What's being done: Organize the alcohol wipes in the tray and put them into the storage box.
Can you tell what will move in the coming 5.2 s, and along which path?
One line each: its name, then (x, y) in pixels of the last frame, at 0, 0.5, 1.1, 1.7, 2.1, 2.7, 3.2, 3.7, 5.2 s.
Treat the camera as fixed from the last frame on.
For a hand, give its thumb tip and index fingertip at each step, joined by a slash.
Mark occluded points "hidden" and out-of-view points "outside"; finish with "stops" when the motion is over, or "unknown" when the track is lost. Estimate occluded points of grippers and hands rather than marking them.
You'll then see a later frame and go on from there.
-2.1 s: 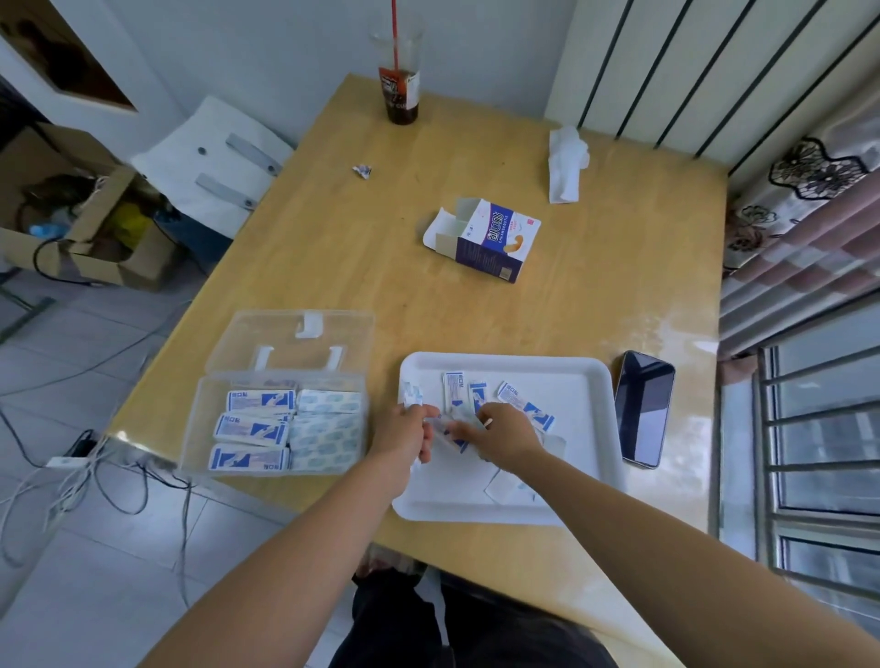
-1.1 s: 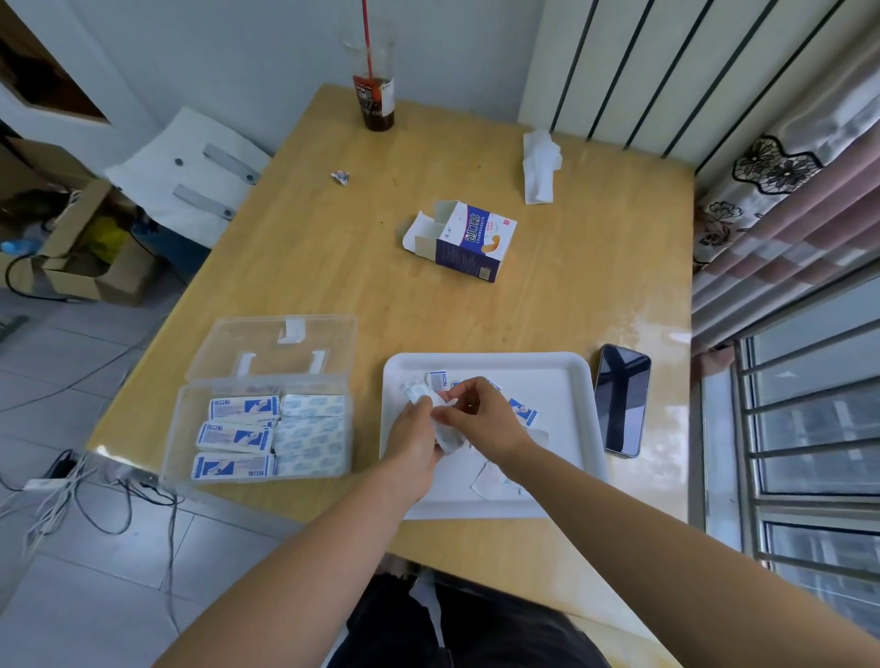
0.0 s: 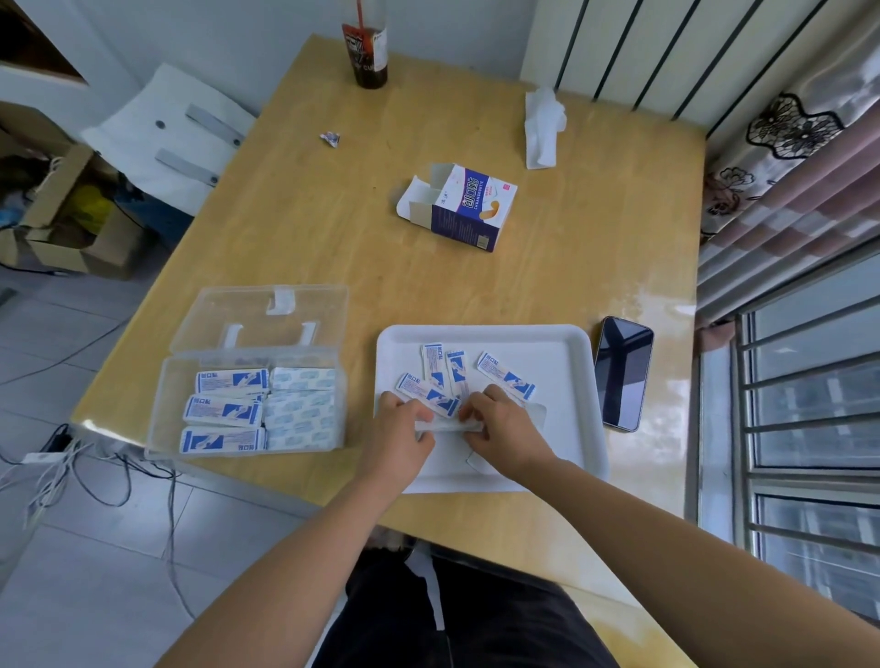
white and green wipe packets: (447, 426) (447, 397) (314, 388) (291, 404) (301, 409) stops
blue and white wipe packets: (433, 366) (433, 366) (433, 366) (433, 366) (433, 366) (433, 366) (433, 366) (451, 369) (435, 392)
left hand: (425, 428)/(428, 411) (418, 394)/(424, 399) (280, 386)/(296, 381) (221, 409)/(251, 398) (230, 413)/(251, 395) (384, 359)/(397, 366) (406, 390)/(423, 366) (405, 402)/(431, 373) (432, 384)/(428, 366)
right hand: (473, 431)/(465, 418) (463, 398)/(459, 401) (330, 383)/(311, 378) (311, 405)/(300, 412) (317, 411)/(320, 421) (428, 354)/(422, 353) (492, 372)/(510, 363) (481, 362)/(501, 359) (465, 365)/(485, 369)

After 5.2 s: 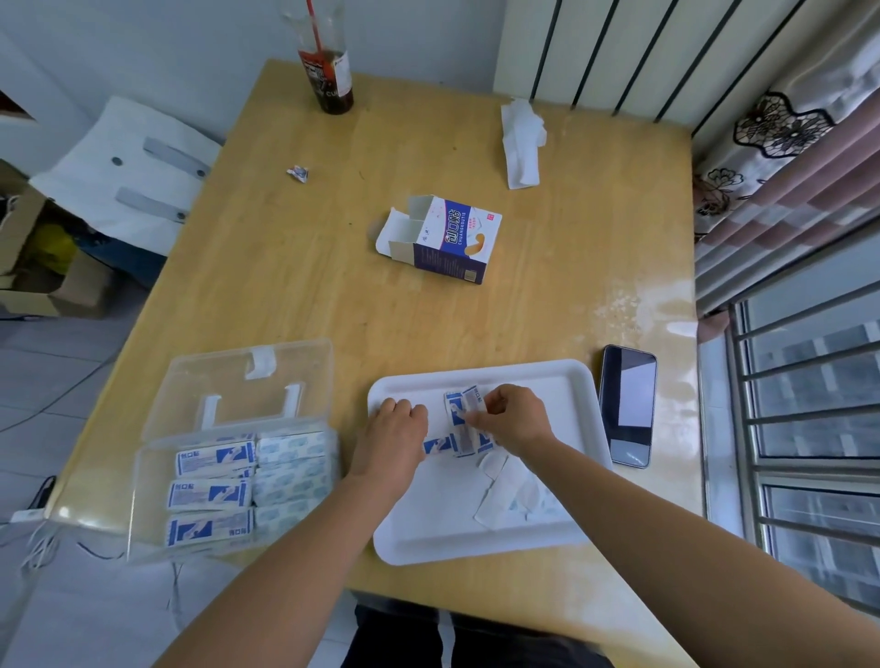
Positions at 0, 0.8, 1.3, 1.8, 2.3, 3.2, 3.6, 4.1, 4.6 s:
blue and white wipe packets: (435, 445) (392, 421) (394, 424) (419, 428) (443, 427) (456, 427) (439, 415) (318, 454) (236, 473)
left hand: (430, 436)/(424, 416) (388, 430)/(407, 419) (389, 432)/(410, 426) (404, 428)/(424, 431) (429, 438)/(443, 452) (438, 440)/(438, 423) (418, 414)/(423, 419) (285, 444)/(272, 449) (193, 473)/(206, 483)
right hand: (463, 414)/(485, 416) (451, 422)/(470, 403) (453, 422)/(465, 415) (421, 442)/(427, 434) (440, 452)/(443, 419) (478, 423)/(474, 415) (454, 420)/(450, 423) (335, 459)/(331, 471) (265, 465)/(251, 461)

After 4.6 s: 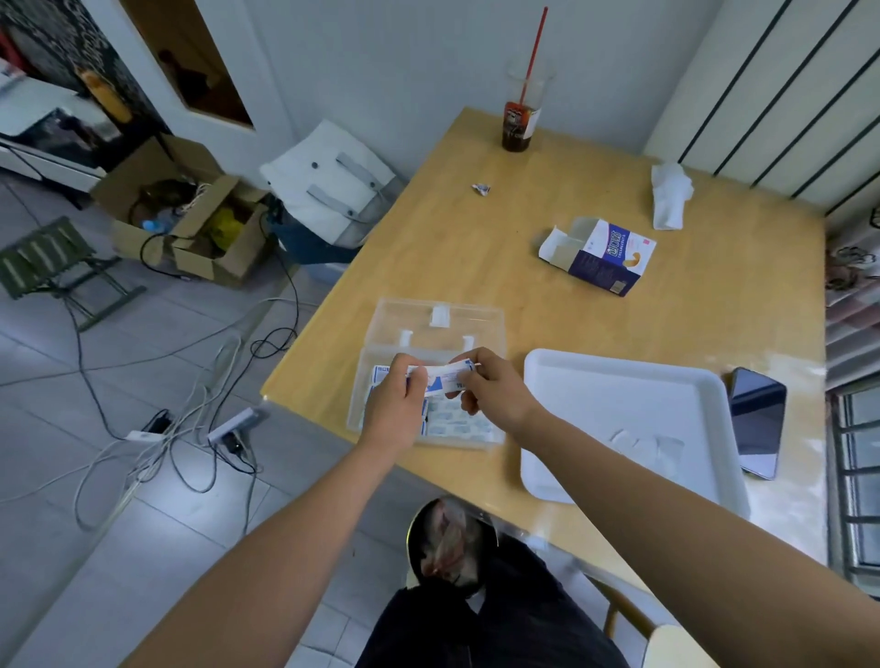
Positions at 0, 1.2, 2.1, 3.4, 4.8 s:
blue and white wipe packets: (443, 377) (399, 381) stops
white and green wipe packets: (646, 453) (646, 453) (646, 453) (618, 428) (582, 378)
blue and white wipe packets: hidden hidden hidden (654, 420) (640, 402)
left hand: (418, 366)/(421, 378) (358, 374)/(356, 364) (595, 441)/(591, 450) (584, 421)/(581, 433) (568, 395)/(587, 395)
right hand: (468, 375)/(456, 371) (430, 379)/(426, 381) (632, 455)/(696, 453) (647, 430)/(645, 421) (634, 408)/(639, 408)

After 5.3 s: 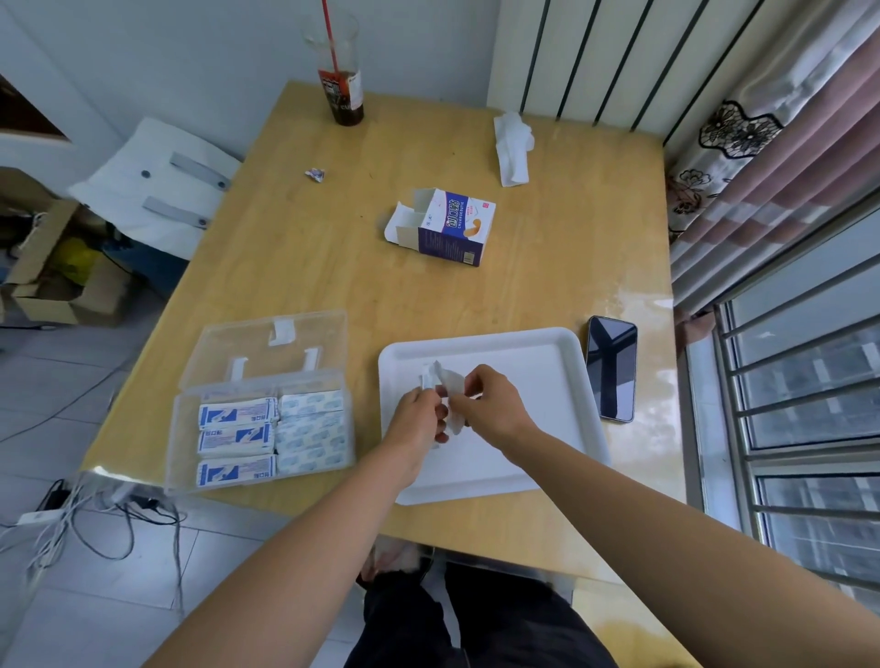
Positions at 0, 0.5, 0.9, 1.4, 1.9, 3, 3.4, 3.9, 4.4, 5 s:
white and green wipe packets: (436, 390) (420, 414) (420, 403) (414, 421) (439, 409) (346, 411) (258, 444) (270, 446) stops
blue and white wipe packets: (452, 387) (438, 383) (439, 396) (484, 415) (466, 424) (466, 424) (466, 424) (466, 424) (466, 424) (456, 407)
left hand: (428, 400)/(451, 399) (424, 410)/(444, 396) (424, 390)/(444, 379) (409, 406)/(431, 398) (429, 397)/(448, 385) (317, 400)/(319, 408) (246, 437)/(246, 443) (247, 440)/(275, 431) (268, 413)/(283, 413) (349, 408)/(339, 399)
right hand: (454, 396)/(467, 396) (429, 405)/(447, 401) (441, 414)/(452, 382) (491, 423)/(488, 407) (445, 425)/(456, 423) (384, 398)/(387, 394) (305, 416)/(294, 413) (320, 422)/(311, 423) (325, 385)/(321, 386) (465, 426)/(478, 400)

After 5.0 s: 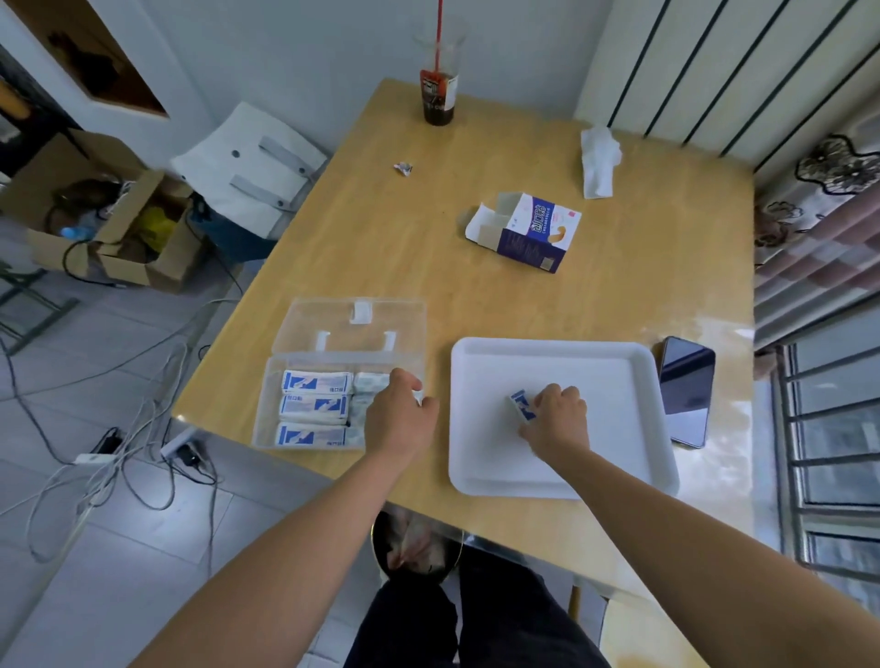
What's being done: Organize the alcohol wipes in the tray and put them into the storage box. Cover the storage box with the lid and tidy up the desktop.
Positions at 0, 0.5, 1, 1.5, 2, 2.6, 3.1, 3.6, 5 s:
clear plastic storage box: (342, 390) (342, 390) (342, 390) (342, 390) (342, 390) (342, 390) (354, 383) (340, 400) (343, 350)
blue and white wipe packets: (525, 408) (508, 388) (417, 385) (364, 396) (304, 408) (316, 398) (316, 398) hidden hidden
left hand: (426, 393)/(415, 383) (414, 379)/(411, 377) (399, 381)/(402, 374) (345, 380)/(342, 381) (256, 398)/(257, 386) (258, 392)/(263, 374) (258, 376)/(276, 371) (268, 383)/(274, 415) (299, 366)/(295, 373)
right hand: (528, 427)/(543, 404) (518, 400)/(518, 395) (433, 384)/(419, 376) (388, 391)/(379, 385) (335, 412)/(328, 407) (396, 336)/(390, 326) (438, 363)/(426, 325) (380, 413)/(436, 361) (354, 377)/(419, 310)

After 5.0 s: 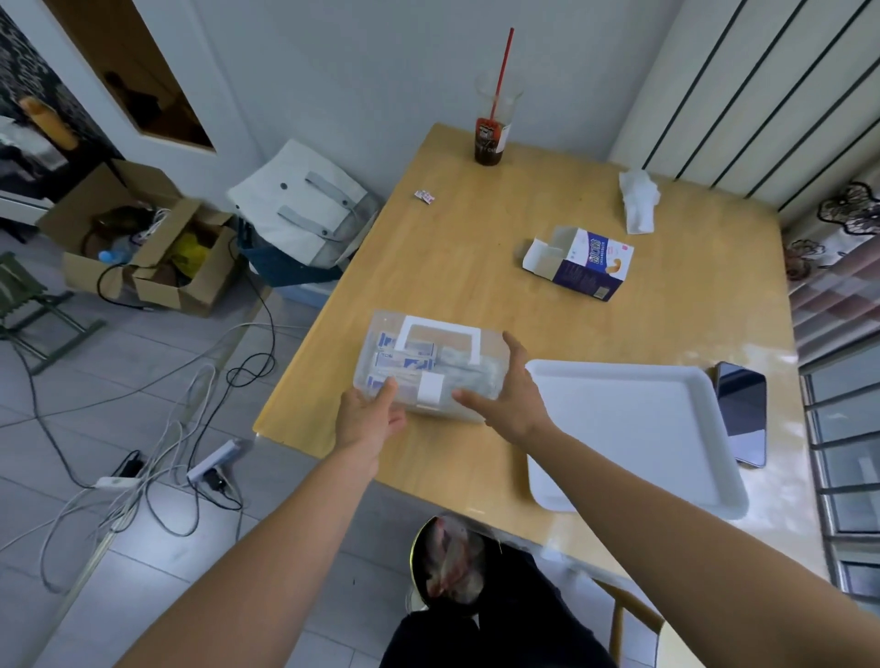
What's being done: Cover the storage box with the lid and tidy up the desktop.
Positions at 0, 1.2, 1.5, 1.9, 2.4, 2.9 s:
blue and white cardboard box: (590, 264) (571, 260) (588, 268) (562, 357) (489, 643) (472, 578)
left hand: (393, 380)/(382, 389) (571, 286)/(547, 296) (605, 304)/(572, 275) (557, 367)/(545, 376) (405, 659)/outside (433, 623)/(437, 638)
right hand: (450, 391)/(504, 330) (573, 293)/(602, 259) (579, 312)/(615, 273) (586, 358)/(561, 349) (481, 619)/(483, 634) (479, 599)/(508, 586)

